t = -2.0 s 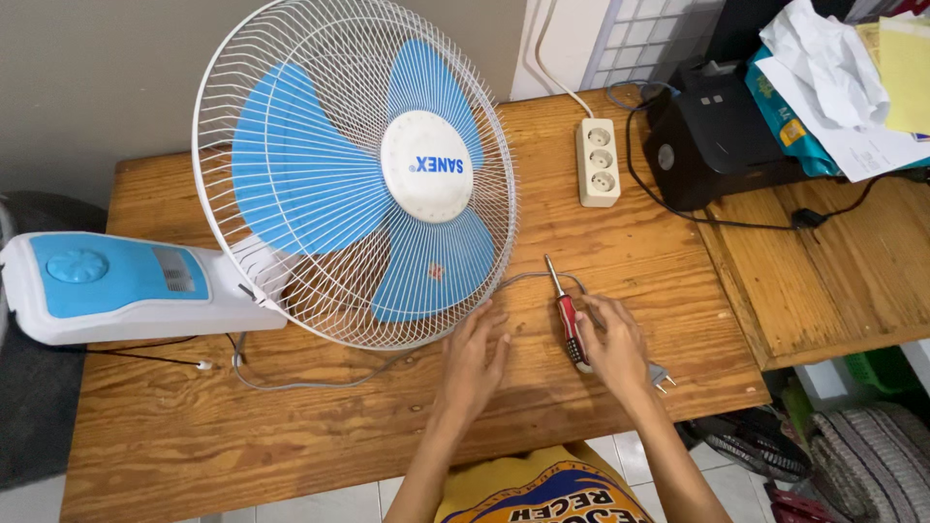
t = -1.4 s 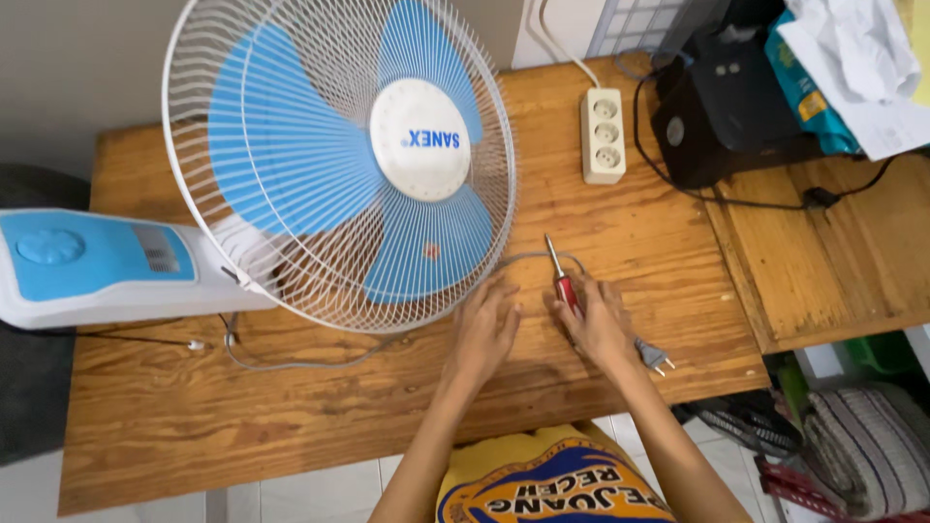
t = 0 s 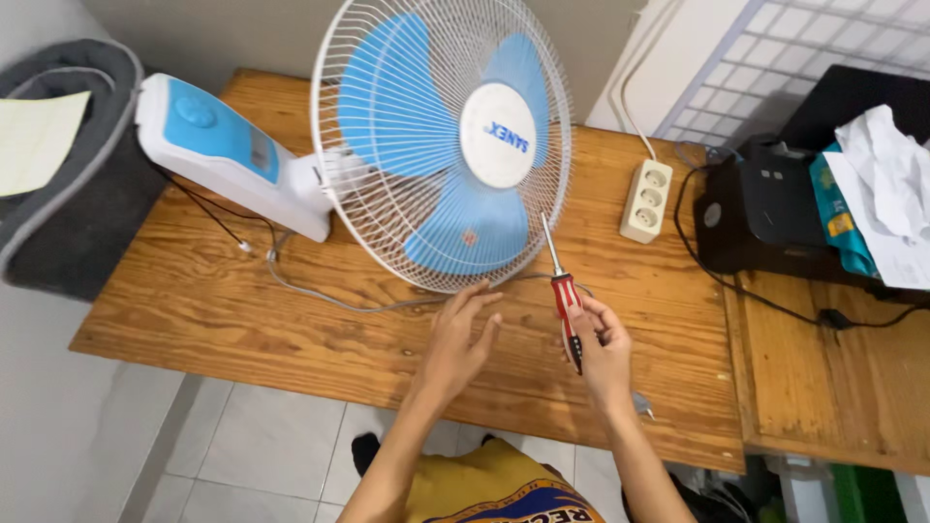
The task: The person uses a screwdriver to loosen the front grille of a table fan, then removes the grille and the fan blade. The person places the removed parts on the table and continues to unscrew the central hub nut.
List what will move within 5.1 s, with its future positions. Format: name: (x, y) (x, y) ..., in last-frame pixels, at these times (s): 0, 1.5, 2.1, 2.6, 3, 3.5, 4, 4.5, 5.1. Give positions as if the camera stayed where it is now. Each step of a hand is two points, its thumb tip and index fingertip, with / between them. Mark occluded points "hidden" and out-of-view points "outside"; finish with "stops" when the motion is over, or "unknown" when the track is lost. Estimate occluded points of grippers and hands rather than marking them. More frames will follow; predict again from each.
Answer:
white and blue table fan: (414, 160) (421, 142) (426, 150) (432, 137) (429, 131) (443, 130) (446, 129) (441, 123) (431, 122)
screwdriver with stars-and-stripes handle: (564, 293) (441, 260) (445, 252) (433, 221) (412, 176) (356, 122) (353, 109) stops
left hand: (495, 320)/(496, 296) (411, 223)/(374, 176) (409, 191)/(360, 161) (395, 145)/(359, 125) (374, 110)/(375, 114) (366, 64)/(376, 81) (365, 33)/(381, 8) (373, 30)/(384, 12) (362, 18)/(379, 11)
right hand: (578, 310)/(573, 301) (434, 282)/(451, 272) (437, 278)/(458, 264) (431, 249)/(449, 235) (401, 220)/(433, 196) (366, 157)/(393, 132) (362, 142)/(387, 124) (360, 145)/(388, 128) (355, 138)/(388, 128)

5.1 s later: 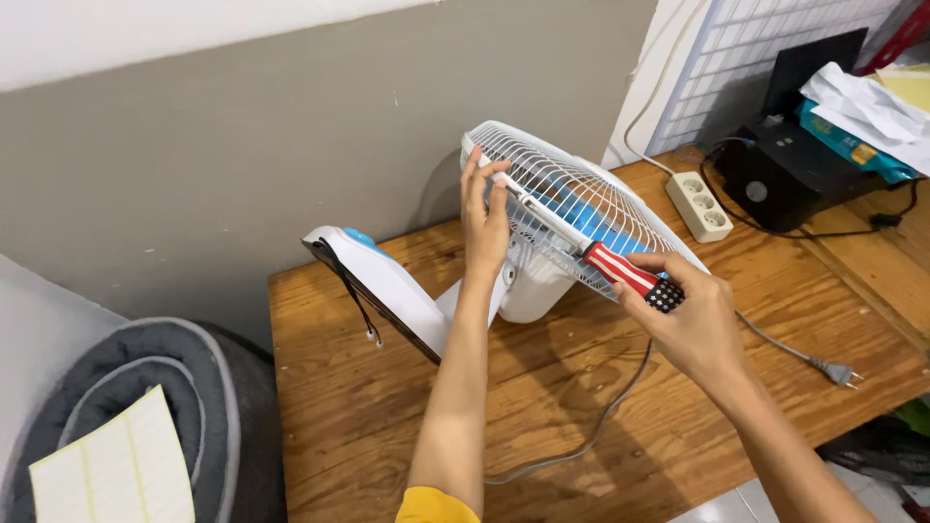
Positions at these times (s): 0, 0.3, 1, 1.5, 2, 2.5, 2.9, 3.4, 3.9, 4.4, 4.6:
screwdriver with stars-and-stripes handle: (602, 259) (600, 264) (597, 258) (587, 258) stops
right hand: (618, 286)/(632, 261) (621, 290)/(632, 267) (613, 285)/(623, 260) (610, 283)/(616, 266) (623, 270)/(609, 276) (603, 285)/(611, 273) (605, 287)/(605, 280) (597, 288)/(611, 279) (588, 298)/(603, 279) (607, 296)/(621, 274) (626, 282)/(619, 284)

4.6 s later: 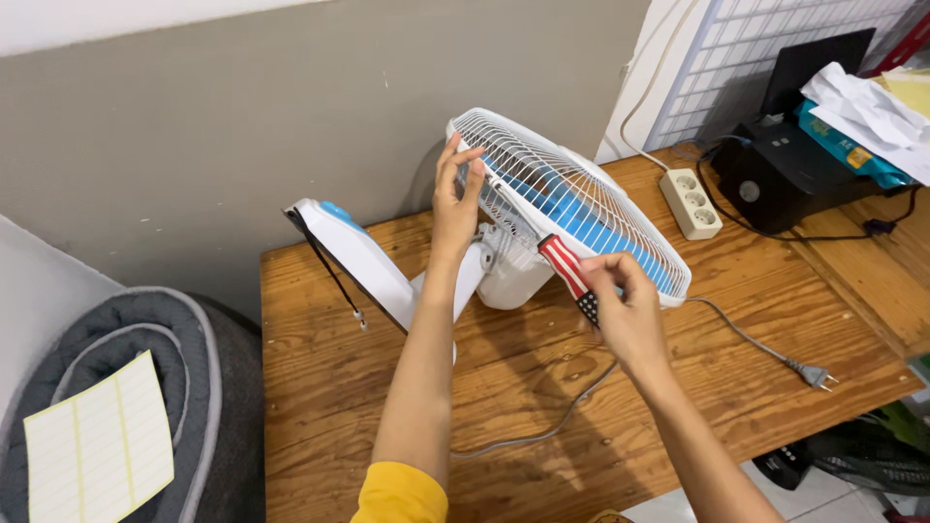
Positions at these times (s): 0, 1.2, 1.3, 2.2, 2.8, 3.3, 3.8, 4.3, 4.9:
screwdriver with stars-and-stripes handle: (555, 251) (555, 256) (559, 255) (554, 251) (566, 270) (565, 270) (566, 271) (568, 270) (580, 256)
left hand: (480, 163)/(482, 151) (481, 165)/(484, 153) (481, 165)/(486, 154) (479, 169)/(480, 159) (493, 176)/(491, 165) (493, 174)/(494, 164) (496, 178)/(495, 165) (485, 171)/(496, 167) (486, 172)/(496, 164)
right hand: (592, 271)/(587, 274) (571, 285)/(580, 274) (576, 284)/(584, 270) (569, 273)/(580, 267) (605, 283)/(591, 290) (603, 284)/(579, 300) (609, 285)/(583, 288) (607, 283)/(594, 289) (595, 294)/(599, 272)

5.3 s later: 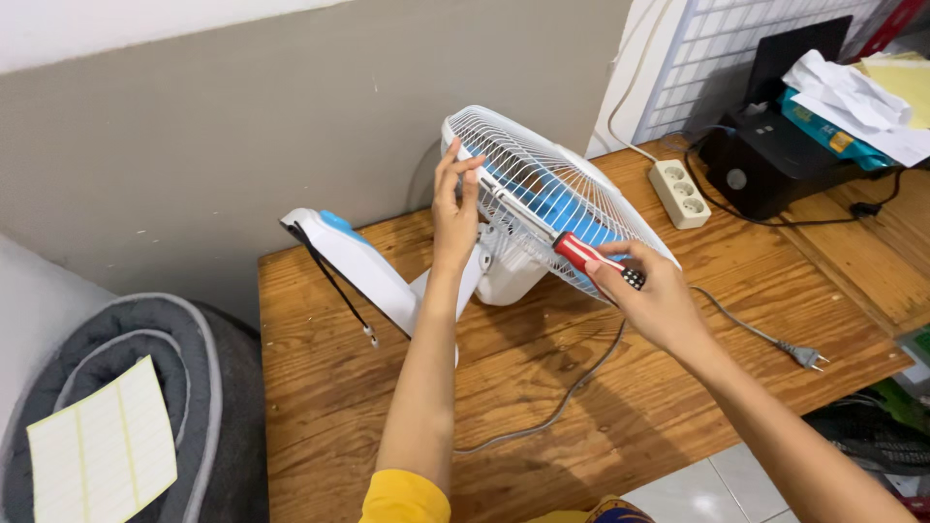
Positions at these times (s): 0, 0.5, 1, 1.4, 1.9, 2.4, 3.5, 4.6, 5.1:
screwdriver with stars-and-stripes handle: (571, 248) (576, 264) (579, 259) (587, 264) (583, 267) stops
right hand: (596, 267)/(601, 255) (597, 265)/(597, 306) (591, 288)/(610, 254) (609, 260)/(601, 292) (602, 260)/(603, 296) (576, 293)/(604, 271) (591, 290)/(610, 293) (606, 275)/(585, 299) (587, 299)/(607, 263)

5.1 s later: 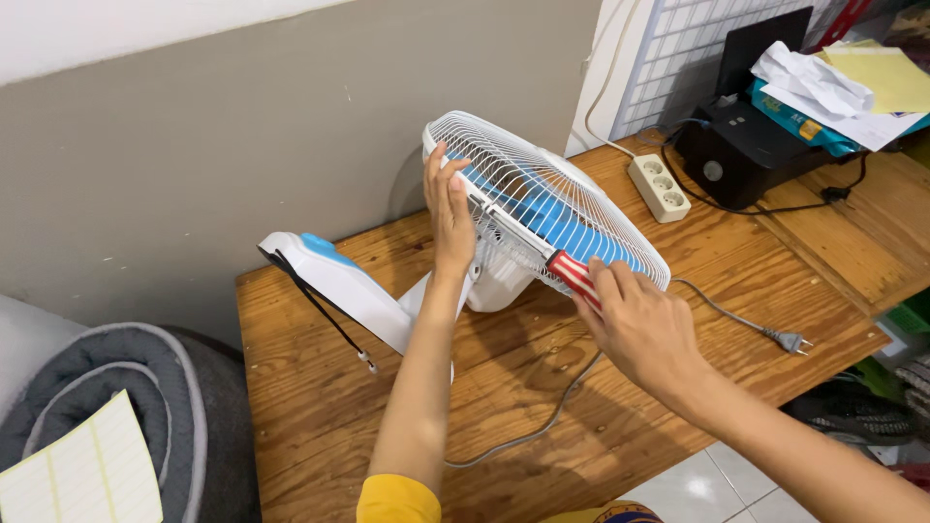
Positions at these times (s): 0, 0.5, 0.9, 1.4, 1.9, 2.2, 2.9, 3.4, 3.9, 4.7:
right hand: (578, 299)/(596, 262) (588, 277)/(568, 305) (597, 272)/(589, 303) (583, 301)/(599, 268) (593, 281)/(596, 298) (605, 273)/(596, 306) (581, 299)/(604, 281) (593, 277)/(591, 303) (585, 279)/(584, 316) (597, 288)/(597, 289)

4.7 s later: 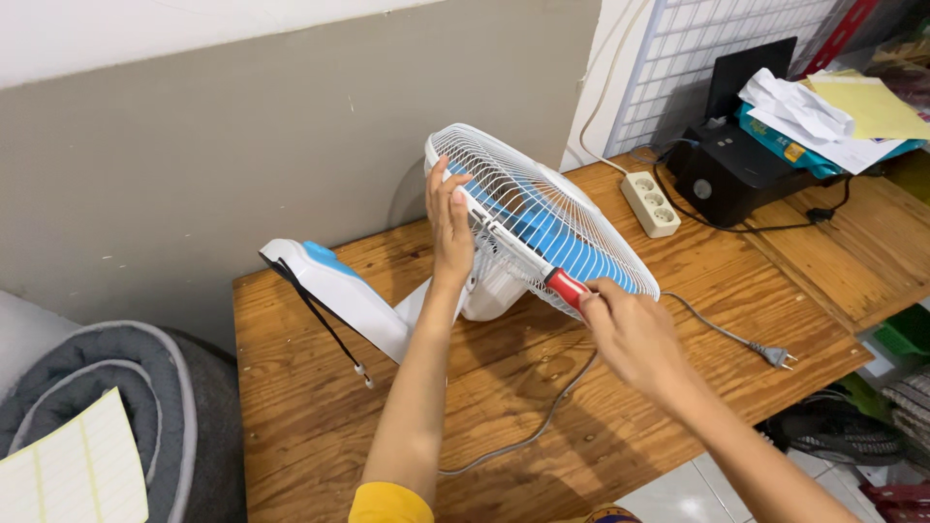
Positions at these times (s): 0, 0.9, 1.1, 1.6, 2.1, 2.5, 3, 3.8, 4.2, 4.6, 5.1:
screwdriver with stars-and-stripes handle: (562, 285) (555, 284) (555, 281) (560, 282) (553, 286) (556, 283) (556, 283) (546, 297) (548, 292) (554, 285) (557, 287)
right hand: (587, 296)/(587, 298) (567, 313)/(582, 299) (564, 309)/(579, 288) (582, 288)/(577, 284) (587, 289)/(559, 317) (579, 297)/(575, 305) (553, 321)/(586, 288) (574, 302)/(552, 321) (559, 303)/(571, 307) (559, 308)/(578, 286) (556, 306)/(566, 310)

